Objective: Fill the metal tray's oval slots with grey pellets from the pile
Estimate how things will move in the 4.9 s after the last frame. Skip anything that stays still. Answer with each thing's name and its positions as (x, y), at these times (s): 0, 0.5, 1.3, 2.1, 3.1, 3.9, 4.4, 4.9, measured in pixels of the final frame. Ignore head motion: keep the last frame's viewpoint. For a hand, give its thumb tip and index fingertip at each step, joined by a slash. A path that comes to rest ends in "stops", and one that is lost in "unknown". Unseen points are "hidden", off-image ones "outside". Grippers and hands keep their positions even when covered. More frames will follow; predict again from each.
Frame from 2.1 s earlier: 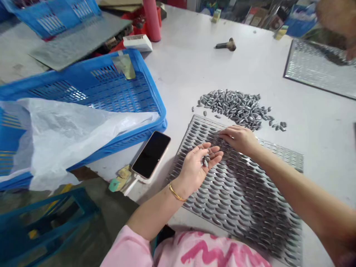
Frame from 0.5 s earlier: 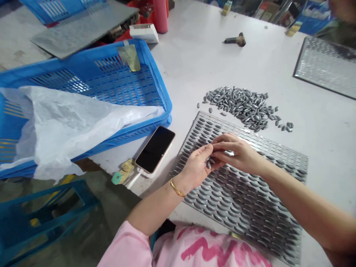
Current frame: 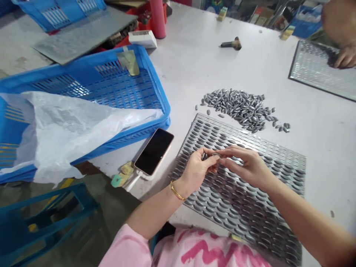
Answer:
handful of grey pellets: (206, 157) (206, 161) (209, 164) (207, 161) (226, 160) (223, 167) (220, 166) (220, 163)
grey oval pellet: hidden hidden hidden hidden hidden hidden (230, 152) (238, 138)
left hand: (221, 157)/(215, 157) (210, 153)/(213, 149) (211, 153)/(217, 152) (210, 150)/(216, 149) (245, 160)/(235, 161) (229, 156)/(229, 155) (232, 155)/(227, 154) (226, 156)/(222, 149)
right hand: (222, 160)/(215, 155) (230, 133)/(226, 134) (228, 132)/(221, 133) (232, 129)/(226, 128) (243, 164)/(238, 160) (235, 139)/(229, 140) (235, 140)/(231, 140) (240, 142)/(235, 141)

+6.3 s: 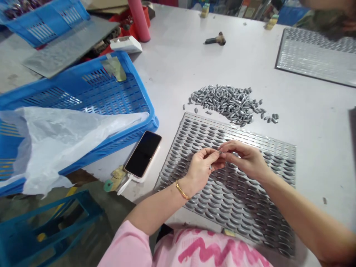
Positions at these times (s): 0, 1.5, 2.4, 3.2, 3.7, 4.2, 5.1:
handful of grey pellets: (211, 167) (210, 166) (212, 166) (214, 168) (222, 162) (220, 173) (228, 168)
left hand: (220, 152)/(216, 155) (220, 152)/(217, 154) (218, 158)/(214, 154) (221, 156)/(224, 151) (239, 163)/(231, 160) (227, 166)/(225, 157) (227, 150)/(233, 152)
right hand: (223, 156)/(221, 155) (228, 153)/(225, 147) (234, 134)/(230, 135) (234, 137)/(228, 135) (240, 164)/(233, 161) (244, 140)/(238, 140) (239, 160)/(233, 156)

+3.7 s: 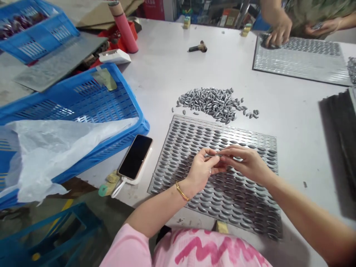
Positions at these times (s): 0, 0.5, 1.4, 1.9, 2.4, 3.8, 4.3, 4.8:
handful of grey pellets: (208, 158) (207, 168) (214, 163) (215, 162) (215, 157) (217, 159) (216, 159) (218, 156)
grey oval pellet: hidden hidden (217, 151) (228, 136) hidden hidden hidden hidden
left hand: (222, 157)/(216, 155) (213, 161)/(211, 153) (212, 146)/(217, 147) (218, 153)/(216, 146) (217, 154)/(217, 148) (220, 151)/(224, 150) (220, 150)/(223, 148) (211, 142)/(223, 147)
right hand: (224, 158)/(218, 156) (228, 136)/(224, 137) (223, 155)/(218, 152) (233, 138)/(229, 138) (230, 136)/(223, 135) (241, 136)/(240, 138) (236, 137)/(234, 139) (227, 155)/(219, 150)

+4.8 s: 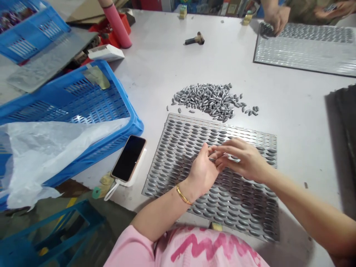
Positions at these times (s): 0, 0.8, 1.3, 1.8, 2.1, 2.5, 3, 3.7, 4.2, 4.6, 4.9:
handful of grey pellets: hidden hidden hidden hidden hidden (224, 103) (226, 96) (237, 90) (214, 151) (225, 182) (234, 191)
left hand: (205, 142)/(218, 148) (220, 155)/(222, 153) (219, 154)/(221, 153) (220, 154)/(222, 153) (216, 154)/(217, 153) (213, 152)/(213, 150) (209, 151)/(211, 149) (205, 135)/(208, 135) (216, 132)/(227, 137) (223, 163)/(229, 170) (239, 172)/(243, 178)
right hand: (222, 156)/(214, 151) (232, 132)/(235, 134) (233, 132)/(232, 133) (232, 132)/(233, 133) (246, 115)/(254, 104) (215, 112)/(222, 88) (219, 99)/(225, 93) (239, 67)/(236, 80) (214, 144)/(211, 149) (239, 178)/(230, 171) (241, 192)/(239, 190)

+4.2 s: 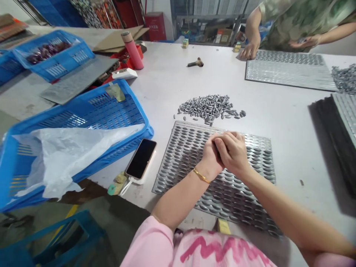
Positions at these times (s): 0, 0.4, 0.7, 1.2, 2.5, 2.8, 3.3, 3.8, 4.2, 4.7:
handful of grey pellets: (217, 149) (228, 177) (237, 185) (236, 175) (238, 172) (234, 170) (235, 170) (233, 170) (232, 170) (234, 168)
left hand: (219, 134)/(227, 136) (225, 161)/(232, 166) (240, 168)/(244, 173) (238, 159)/(243, 164) (242, 160)/(240, 164) (236, 152)/(242, 161) (239, 153)/(238, 161) (240, 156)/(238, 160) (235, 161)/(233, 158) (235, 151)/(235, 161)
right hand: (217, 141)/(215, 146) (239, 170)/(232, 165) (243, 184)/(241, 183) (246, 170)/(243, 169) (243, 143)/(240, 145) (245, 144)/(238, 144) (241, 160)/(237, 159) (244, 160)/(237, 157) (244, 138)/(240, 140) (244, 142)/(239, 141)

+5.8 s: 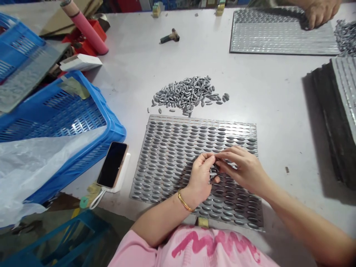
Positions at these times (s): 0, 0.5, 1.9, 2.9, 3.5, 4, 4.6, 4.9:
handful of grey pellets: (214, 171) (219, 168) (222, 170) (221, 166) (224, 170) stops
left hand: (218, 157)/(216, 158) (220, 160)/(221, 156) (229, 155)/(230, 152) (226, 153)/(222, 153) (238, 158)/(231, 157) (229, 157)/(226, 154) (231, 152)/(229, 153) (234, 154)/(228, 156)
right hand: (220, 162)/(214, 160) (235, 133)/(230, 136) (237, 153)/(225, 150) (237, 132)/(231, 133) (236, 158)/(232, 157) (246, 134)/(240, 136) (244, 137)/(238, 138) (239, 160)/(228, 152)

